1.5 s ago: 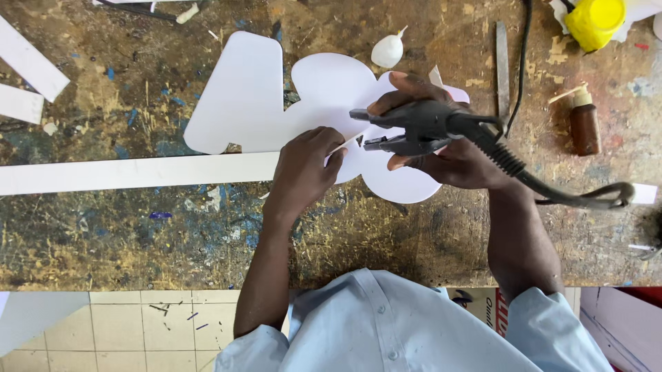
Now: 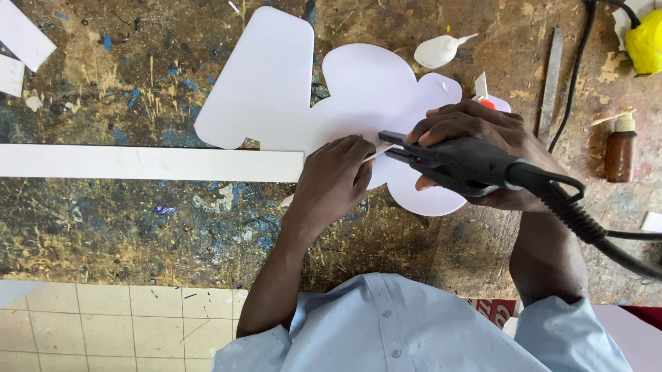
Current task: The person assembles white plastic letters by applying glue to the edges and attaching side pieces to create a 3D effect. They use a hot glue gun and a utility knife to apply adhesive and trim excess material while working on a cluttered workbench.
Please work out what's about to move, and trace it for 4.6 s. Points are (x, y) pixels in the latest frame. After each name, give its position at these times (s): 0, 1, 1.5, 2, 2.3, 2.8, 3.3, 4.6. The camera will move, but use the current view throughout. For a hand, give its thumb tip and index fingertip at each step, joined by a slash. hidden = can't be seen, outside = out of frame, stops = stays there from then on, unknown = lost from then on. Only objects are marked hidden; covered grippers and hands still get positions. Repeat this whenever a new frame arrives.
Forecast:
black corded flat iron: (465, 165) (460, 161) (453, 159) (440, 143) (439, 137) (435, 133) (440, 137) outside
short bent white plastic strip: (370, 157) (369, 158) (370, 157) (363, 156) (362, 155) (360, 156) (361, 154) (375, 196)
left hand: (368, 160)/(369, 157) (368, 161)/(370, 157) (370, 160)/(370, 156) (368, 159)/(371, 152) (371, 157)/(376, 147) (369, 157)/(374, 148) (369, 155)/(376, 144) (393, 171)/(386, 157)
right hand: (418, 185)/(427, 139) (415, 185)/(421, 137) (412, 183)/(418, 136) (407, 173)/(434, 128) (394, 172)/(418, 106) (410, 180)/(428, 107) (413, 188)/(433, 130) (542, 173)/(584, 115)

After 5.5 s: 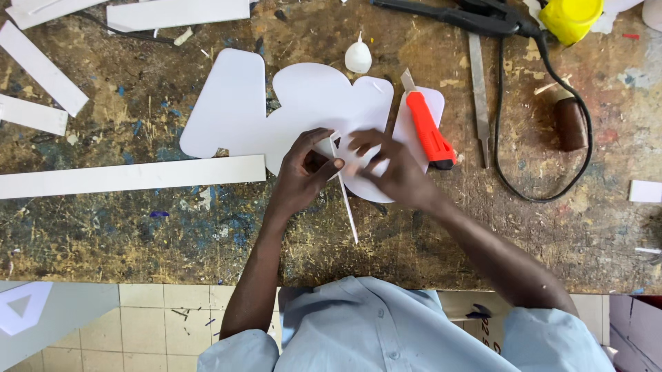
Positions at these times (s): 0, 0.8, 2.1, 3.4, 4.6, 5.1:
short bent white plastic strip: (343, 188) (356, 178) (360, 174) (351, 180) (349, 183) (346, 185)
left hand: (341, 163)/(332, 133) (332, 149)/(335, 131) (332, 151)/(338, 149) (328, 150)/(330, 135) (332, 152)/(332, 134) (325, 145)/(326, 135)
right hand: (356, 171)/(347, 133) (354, 178)/(341, 162) (351, 180)/(341, 160) (338, 174)/(337, 152) (343, 168)/(338, 158) (347, 162)/(340, 162)

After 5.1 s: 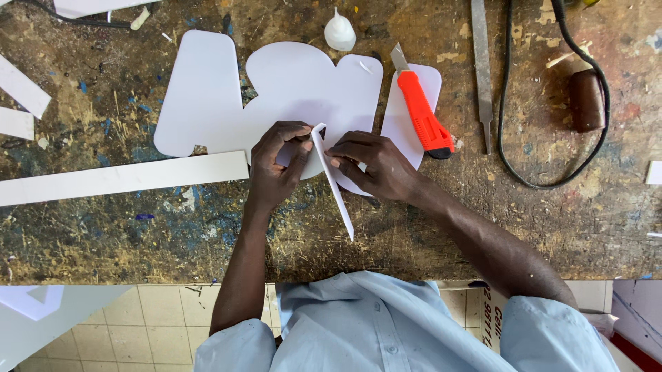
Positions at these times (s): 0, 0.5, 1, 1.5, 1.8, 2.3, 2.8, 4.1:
short bent white plastic strip: (333, 183) (331, 182) (329, 183) (332, 183) (332, 183) (346, 174) (333, 174) (264, 178)
white plastic joined-letter cutout: (293, 105) (293, 105) (293, 105) (293, 105) (293, 105) (293, 105) (293, 105) (301, 94)
orange utility knife: (422, 109) (422, 109) (422, 109) (422, 109) (422, 109) (422, 109) (422, 109) (374, 187)
left hand: (307, 141)/(308, 128) (303, 141)/(307, 137) (306, 136)/(308, 126) (312, 161)/(312, 143) (313, 152)/(309, 128) (326, 155)/(315, 128) (322, 148)/(311, 127) (281, 149)/(285, 133)
right hand: (333, 157)/(326, 157) (332, 157)/(325, 156) (342, 139)/(339, 132) (339, 140)/(335, 132) (337, 142)/(334, 134) (341, 141)/(337, 135) (333, 151)/(330, 150) (347, 229)/(354, 190)

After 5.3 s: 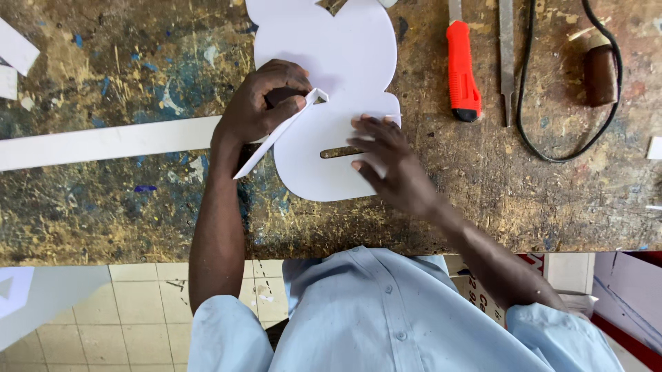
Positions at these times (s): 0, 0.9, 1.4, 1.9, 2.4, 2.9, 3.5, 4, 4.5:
black corded flat iron: hidden outside outside outside (450, 31) (413, 68) (333, 79) (325, 78) (324, 78)
short bent white plastic strip: (276, 134) (276, 137) (274, 134) (274, 130) (301, 98) (304, 97) stops
left hand: (303, 101)/(311, 90) (299, 101)/(306, 92) (302, 115)/(307, 90) (292, 111)/(301, 95) (292, 104)/(304, 89) (295, 106)/(307, 87) (295, 105)/(304, 90) (288, 112)/(299, 94) (290, 117)/(300, 98)
right hand: (353, 164)/(347, 143) outside outside (450, 0)/outside (411, 79)/(444, 10) (372, 141)/(393, 39) (319, 135)/(329, 58) (313, 131)/(318, 52) (308, 125)/(318, 58)

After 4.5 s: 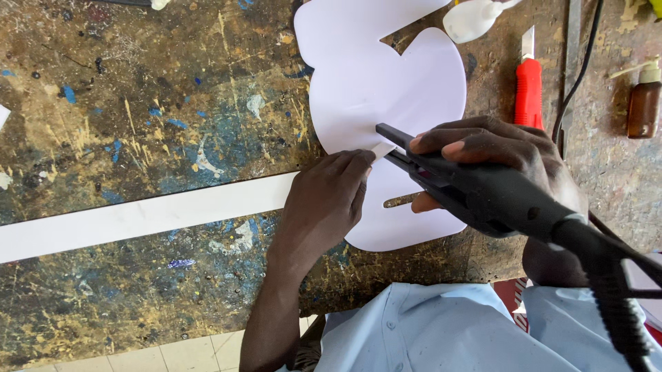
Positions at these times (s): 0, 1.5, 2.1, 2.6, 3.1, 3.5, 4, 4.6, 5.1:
black corded flat iron: (476, 188) (471, 177) outside (638, 72) stops
short bent white plastic strip: (379, 153) (381, 152) (362, 207) (387, 171) (373, 161) (375, 158) (370, 179) (379, 164) (362, 206)
left hand: (361, 178)/(372, 158) (374, 179)/(377, 159) (392, 183)/(387, 158) (386, 183)/(380, 161) (365, 182)/(367, 161) (364, 182)/(367, 159) (392, 179)/(383, 165) (394, 177)/(389, 158) (398, 179)/(391, 163)
right hand: (409, 206)/(448, 151) (416, 214)/(449, 135) (629, 24)/(652, 50) (451, 162)/(447, 140) (395, 147)/(398, 144) (398, 149)/(397, 145) (399, 149)/(398, 148) (394, 143)/(399, 143) (391, 144)/(398, 143)

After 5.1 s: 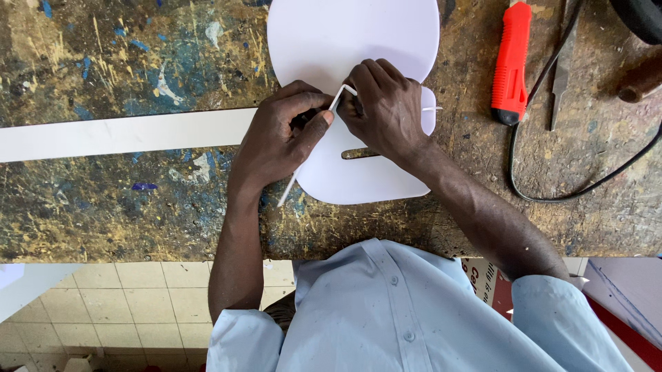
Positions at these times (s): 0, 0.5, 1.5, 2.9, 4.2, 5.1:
short bent white plastic strip: (308, 148) (321, 148) (326, 106) (316, 122) (300, 149) (304, 120)
small white glue bottle: outside outside outside outside outside (387, 2)
left hand: (332, 114)/(338, 104) (338, 113)/(343, 107) (328, 110)/(331, 103) (328, 112)/(322, 116) (330, 110)/(320, 115) (325, 104)/(316, 105)
right hand: (353, 91)/(356, 89) (353, 93)/(352, 88) (355, 96)/(352, 93) (381, 72)/(374, 63) (421, 65)/(416, 60) (364, 14)/outside

